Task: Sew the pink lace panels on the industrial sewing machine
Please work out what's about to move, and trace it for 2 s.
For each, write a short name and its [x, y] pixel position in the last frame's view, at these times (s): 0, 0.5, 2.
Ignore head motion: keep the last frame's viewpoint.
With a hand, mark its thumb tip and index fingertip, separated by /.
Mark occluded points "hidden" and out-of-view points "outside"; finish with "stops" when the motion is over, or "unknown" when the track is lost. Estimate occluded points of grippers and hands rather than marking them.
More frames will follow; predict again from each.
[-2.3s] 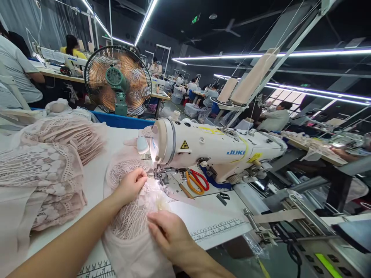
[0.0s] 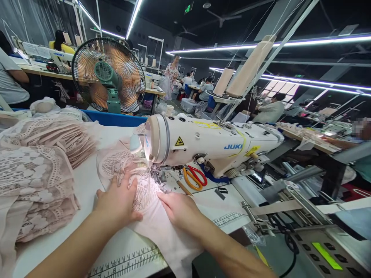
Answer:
pink lace bra panel: [142, 197] [140, 187] [134, 168]
left hand: [135, 213]/[135, 180] [130, 193]/[128, 165] [151, 221]/[153, 212]
right hand: [164, 203]/[157, 198] [165, 205]/[153, 187] [174, 222]/[166, 220]

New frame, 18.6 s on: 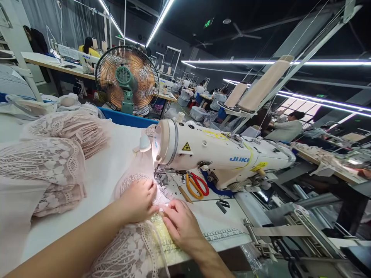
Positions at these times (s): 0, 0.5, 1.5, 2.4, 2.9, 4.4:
pink lace bra panel: [133, 224] [134, 225] [135, 222] [136, 218] [137, 218] [133, 209]
left hand: [157, 207]/[155, 194] [155, 210]/[155, 192] [149, 208]/[153, 202] [145, 207]/[152, 196] [146, 203]/[152, 195] [138, 184]/[148, 177]
right hand: [166, 217]/[161, 215] [166, 217]/[160, 214] [161, 211]/[156, 200] [159, 204]/[156, 193] [159, 201]/[156, 189] [162, 210]/[158, 210]

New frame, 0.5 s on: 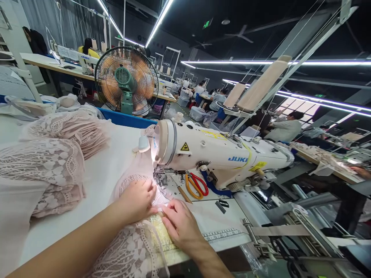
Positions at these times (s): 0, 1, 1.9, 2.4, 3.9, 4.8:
pink lace bra panel: [133, 225] [135, 222] [136, 218] [136, 218] [132, 210] [135, 206]
left hand: [155, 210]/[154, 192] [149, 208]/[153, 202] [144, 207]/[152, 196] [146, 203]/[151, 195] [137, 184]/[147, 177] [139, 186]/[143, 189]
right hand: [166, 217]/[160, 213] [161, 211]/[156, 200] [159, 204]/[155, 193] [159, 201]/[155, 189] [161, 210]/[158, 210] [155, 212]/[147, 211]

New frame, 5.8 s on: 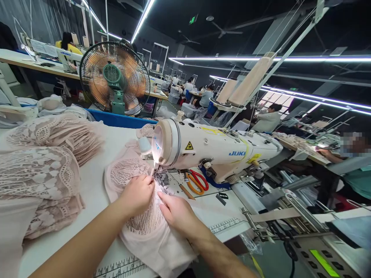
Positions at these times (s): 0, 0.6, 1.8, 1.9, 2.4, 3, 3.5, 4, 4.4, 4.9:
pink lace bra panel: [144, 210] [145, 207] [146, 193] [146, 191] [144, 183] [140, 170] [140, 170] [136, 163] [134, 155] [135, 155]
left hand: [151, 189]/[152, 190] [153, 189]/[151, 188] [139, 197]/[139, 173] [138, 195]/[138, 170] [138, 183]/[135, 162] [155, 198]/[156, 197] [149, 212]/[153, 205] [145, 195]/[151, 193] [138, 189]/[152, 186] [144, 198]/[155, 196]
right hand: [161, 205]/[156, 193] [162, 199]/[158, 190] [159, 201]/[155, 188] [159, 200]/[155, 187] [160, 202]/[158, 196] [167, 217]/[167, 216] [174, 226]/[173, 225] [166, 211]/[161, 203] [162, 205]/[159, 192] [162, 208]/[159, 192]

